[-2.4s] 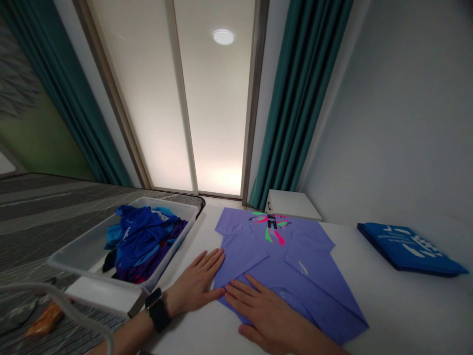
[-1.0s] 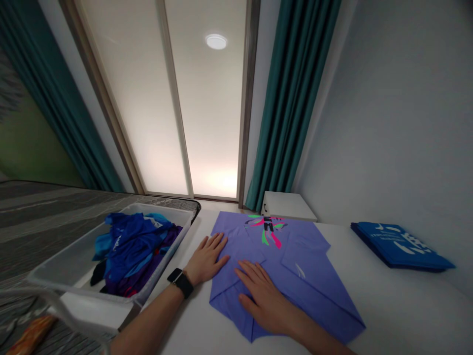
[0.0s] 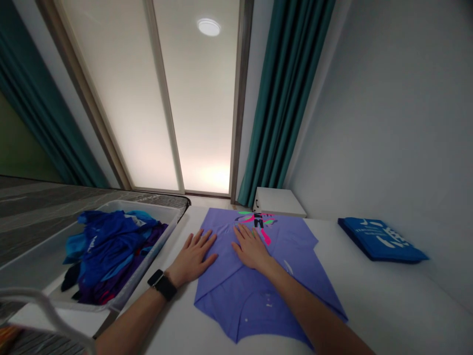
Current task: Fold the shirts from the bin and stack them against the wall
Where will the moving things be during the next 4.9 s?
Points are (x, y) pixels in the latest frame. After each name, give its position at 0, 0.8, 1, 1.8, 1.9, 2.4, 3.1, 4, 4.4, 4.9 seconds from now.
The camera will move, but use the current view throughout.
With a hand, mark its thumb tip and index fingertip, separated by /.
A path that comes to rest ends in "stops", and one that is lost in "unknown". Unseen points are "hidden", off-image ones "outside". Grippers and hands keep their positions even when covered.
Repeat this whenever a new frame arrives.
purple T-shirt with colorful print: (265, 263) (264, 263) (265, 269) (264, 271) (263, 272) (258, 281) (255, 277) (258, 278) (257, 272) (256, 267)
left hand: (216, 255)/(217, 236) (246, 294)/(251, 264) (243, 301)/(251, 269) (238, 288)/(245, 262) (235, 290)/(242, 263) (227, 302)/(236, 272) (232, 266)/(236, 245) (236, 265)/(237, 244) (237, 234)/(237, 222) (208, 206)/(211, 205)
right hand: (233, 243)/(235, 228) (277, 295)/(276, 264) (278, 302)/(277, 268) (277, 303)/(274, 270) unknown

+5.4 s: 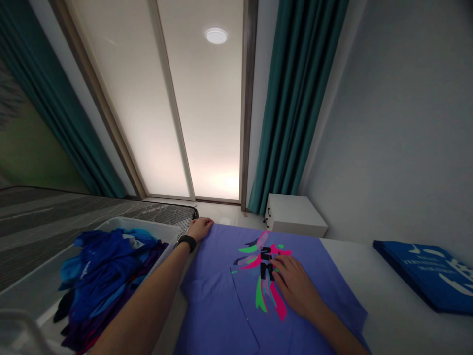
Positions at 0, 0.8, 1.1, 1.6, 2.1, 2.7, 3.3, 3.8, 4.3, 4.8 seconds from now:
left hand: (212, 222)/(214, 225) (232, 240)/(230, 244) (237, 258)/(234, 265) (246, 254)/(248, 258) (248, 255)/(249, 261) (249, 256)/(249, 260) (248, 256)/(249, 262) (249, 256)/(249, 262) (232, 238)/(235, 240) (219, 229)/(217, 231)
right hand: (275, 272)/(268, 263) (275, 272)/(268, 264) (275, 272)/(269, 265) (275, 272)/(268, 262) (287, 262)/(277, 250) (317, 236)/(313, 236) (312, 243)/(309, 246) (295, 268)/(293, 272) (283, 265)/(276, 259) (283, 265)/(276, 260)

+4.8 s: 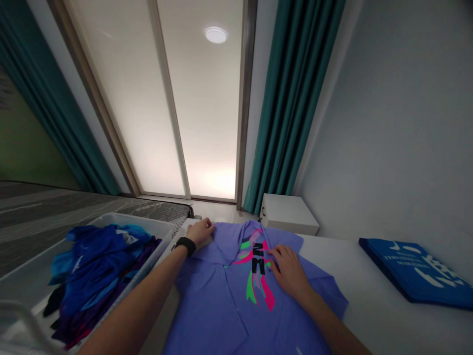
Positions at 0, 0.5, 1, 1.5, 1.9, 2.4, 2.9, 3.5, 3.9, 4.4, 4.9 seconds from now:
left hand: (213, 227)/(211, 228) (210, 234)/(210, 237) (212, 236)/(212, 236) (212, 236)/(212, 236) (211, 236)/(212, 236) (211, 235)/(210, 238) (209, 234)/(207, 236) (210, 228)/(212, 234) (209, 228)/(211, 235) (209, 228)/(211, 234) (213, 230)/(214, 232)
right hand: (274, 261)/(267, 256) (274, 261)/(267, 256) (242, 235)/(236, 235) (222, 228)/(218, 227) (219, 229)/(216, 228) (217, 229)/(215, 229) (219, 229)/(218, 228) (218, 226)/(219, 227) (219, 225)/(218, 225) (226, 225)/(222, 222) (294, 227)/(287, 228)

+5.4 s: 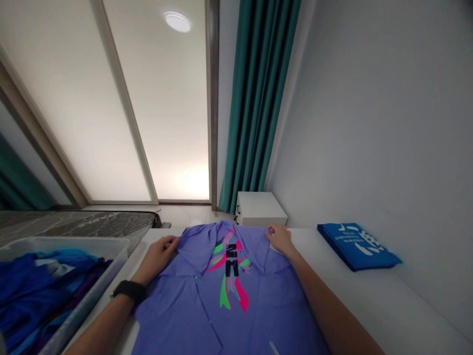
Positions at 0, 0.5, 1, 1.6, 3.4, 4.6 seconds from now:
left hand: (181, 240)/(180, 244) (182, 240)/(180, 244) (181, 239)/(180, 244) (175, 203)/(174, 209) unknown
right hand: (267, 232)/(268, 231) (268, 237)/(267, 240) (267, 234)/(265, 235) (279, 207)/(273, 206) (290, 236)/(285, 234) (288, 247)/(282, 242)

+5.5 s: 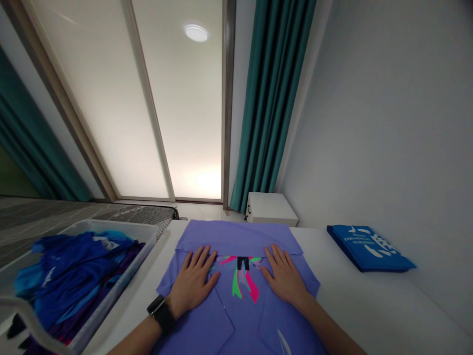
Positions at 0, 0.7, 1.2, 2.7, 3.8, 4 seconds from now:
purple T-shirt with colorful print: (244, 295) (244, 293) (243, 285) (244, 285) (241, 284) (240, 282)
left hand: (217, 273)/(218, 252) (199, 233)/(200, 226) unknown
right hand: (262, 266)/(265, 248) (251, 261)/(252, 244) (240, 257)/(240, 244) (241, 258)/(239, 246) (179, 250)/(180, 248) (178, 253)/(179, 250)

